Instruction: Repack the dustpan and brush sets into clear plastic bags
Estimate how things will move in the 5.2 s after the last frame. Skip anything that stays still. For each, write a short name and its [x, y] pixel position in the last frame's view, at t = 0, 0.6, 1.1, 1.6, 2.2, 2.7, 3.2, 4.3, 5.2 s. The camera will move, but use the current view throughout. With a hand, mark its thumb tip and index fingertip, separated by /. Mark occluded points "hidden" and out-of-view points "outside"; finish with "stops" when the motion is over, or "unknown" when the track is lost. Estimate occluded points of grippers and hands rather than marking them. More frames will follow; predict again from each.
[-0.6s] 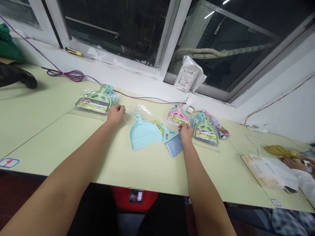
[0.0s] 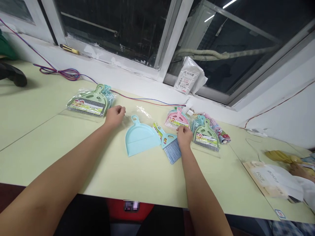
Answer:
light blue dustpan: [141, 138] [142, 138] [141, 138] [139, 137] [140, 138] [139, 138] [139, 138] [143, 143] [148, 160]
light blue hand brush: [170, 144] [169, 146] [172, 150] [171, 149] [171, 149] [171, 149] [171, 149] [167, 152] [153, 158]
colorful printed label card: [157, 129] [157, 129] [157, 129] [156, 129] [163, 128] [164, 131] [161, 123] [158, 127] [158, 127]
left hand: [124, 108]/[124, 113] [135, 118]/[131, 120] [134, 120]/[131, 121] [135, 120]/[131, 120] [134, 120]/[131, 120] [133, 119]/[132, 118] [132, 119]/[132, 118] [132, 120]/[131, 120] [148, 127]/[140, 134]
right hand: [180, 126]/[177, 129] [172, 136]/[168, 132] [169, 131]/[164, 129] [151, 131]/[150, 129] [172, 124]/[172, 119] [172, 123]/[172, 122] [165, 126]/[165, 127] [166, 131]/[165, 128] [146, 136]/[146, 132]

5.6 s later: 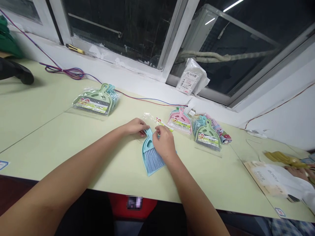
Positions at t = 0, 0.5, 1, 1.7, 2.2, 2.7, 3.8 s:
light blue dustpan: [153, 157] [153, 156] [151, 155] [158, 144] [158, 128] [147, 113] [151, 121]
light blue hand brush: [152, 153] [152, 153] [150, 153] [157, 142] [157, 127] [146, 111] [149, 119]
colorful printed label card: [163, 125] [163, 125] [163, 125] [163, 125] [166, 127] [167, 128] [185, 131]
left hand: [153, 129]/[148, 131] [153, 131]/[149, 130] [151, 132]/[148, 131] [149, 124]/[147, 124] [142, 113]/[143, 114] [125, 104]/[128, 106] [132, 105]/[135, 109]
right hand: [157, 133]/[154, 130] [154, 139]/[153, 139] [152, 139]/[152, 139] [181, 123]/[175, 127] [169, 125]/[169, 126] [168, 131]/[168, 127] [185, 123]/[186, 126]

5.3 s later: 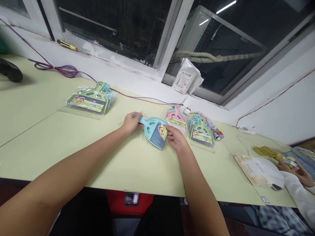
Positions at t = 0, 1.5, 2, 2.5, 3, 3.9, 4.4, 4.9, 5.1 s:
light blue dustpan: [156, 132] [156, 130] [156, 127] [165, 124] [166, 125] [163, 127] [159, 127] [157, 128] [157, 129]
light blue hand brush: [154, 130] [154, 129] [154, 126] [163, 122] [164, 123] [161, 126] [157, 124] [155, 126] [155, 126]
colorful printed label card: [162, 132] [158, 130] [158, 127] [168, 123] [169, 125] [167, 127] [159, 126] [157, 128] [157, 129]
clear plastic bag: [141, 130] [141, 130] [141, 130] [143, 126] [136, 122] [134, 117] [140, 117] stops
left hand: [142, 113]/[143, 117] [140, 113]/[142, 117] [139, 111]/[141, 116] [143, 117]/[141, 120] [142, 129]/[140, 130] [143, 121]/[143, 120] [149, 124]/[151, 122] [151, 127]/[153, 125] [151, 127]/[153, 124]
right hand: [163, 126]/[167, 127] [170, 123]/[168, 126] [162, 126]/[161, 124] [170, 124]/[171, 121] [171, 125]/[171, 123] [168, 126]/[169, 124] [162, 125]/[163, 123] [160, 126]/[160, 125] [162, 126]/[160, 125]

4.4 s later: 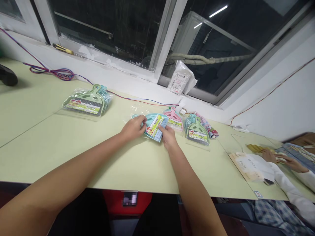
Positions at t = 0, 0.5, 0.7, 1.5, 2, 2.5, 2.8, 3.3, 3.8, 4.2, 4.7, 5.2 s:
left hand: [145, 124]/[147, 123] [147, 127]/[149, 125] [147, 127]/[149, 125] [148, 130]/[151, 129] [149, 129]/[151, 127] [147, 129]/[149, 127] [146, 127]/[149, 124] [127, 113]/[127, 111] [128, 116]/[129, 117] [130, 116]/[130, 115] stops
right hand: [158, 126]/[159, 124] [156, 126]/[156, 125] [159, 126]/[157, 126] [155, 128]/[155, 126] [155, 129]/[155, 127] [155, 130]/[155, 127] [156, 132]/[155, 127] [156, 132]/[154, 127] [156, 132]/[155, 127] [156, 132]/[155, 126] [154, 134]/[155, 125] [151, 135]/[158, 123]

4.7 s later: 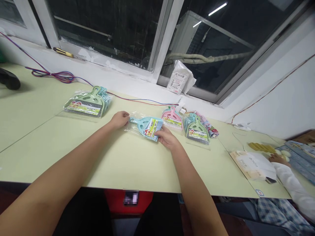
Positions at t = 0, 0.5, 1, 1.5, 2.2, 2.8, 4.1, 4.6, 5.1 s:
clear plastic bag: [137, 123] [137, 124] [135, 121] [135, 120] [138, 121] [140, 124] [143, 121] stops
left hand: [130, 119]/[130, 116] [131, 118]/[130, 116] [147, 132]/[146, 129] [146, 133]/[146, 130] [148, 133]/[149, 130] [131, 119]/[130, 117] [134, 114]/[134, 111] [138, 117]/[136, 112] [139, 118]/[137, 112]
right hand: [153, 134]/[155, 124] [151, 135]/[158, 123] [151, 134]/[158, 123] [150, 134]/[158, 123] [149, 133]/[159, 123] [150, 133]/[156, 123] [151, 131]/[160, 121] [151, 130]/[163, 121] [150, 131]/[164, 120]

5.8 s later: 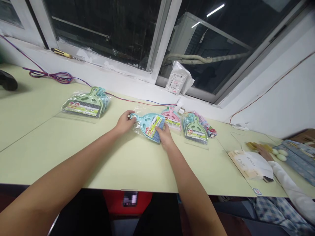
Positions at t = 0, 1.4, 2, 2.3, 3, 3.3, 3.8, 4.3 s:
light blue dustpan: [153, 127] [149, 136] [149, 137] [149, 137] [149, 137] [149, 137] [147, 136] [149, 134]
light blue hand brush: [150, 125] [148, 135] [148, 136] [148, 136] [148, 136] [148, 136] [145, 135] [146, 133]
colorful printed label card: [154, 127] [149, 135] [149, 137] [149, 137] [149, 139] [149, 139] [149, 137] [151, 135]
clear plastic bag: [143, 123] [133, 129] [133, 129] [133, 129] [133, 129] [133, 130] [133, 135] [135, 131]
left hand: [136, 119]/[135, 113] [146, 131]/[144, 129] [146, 131]/[145, 127] [146, 131]/[145, 127] [146, 129]/[146, 125] [147, 130]/[148, 126] [123, 118]/[123, 118] [129, 122]/[131, 123]
right hand: [156, 126]/[161, 122] [152, 128]/[152, 129] [151, 127]/[151, 130] [151, 126]/[151, 130] [149, 129]/[150, 130] [149, 128]/[150, 130] [150, 128]/[151, 130] [152, 126]/[154, 128]

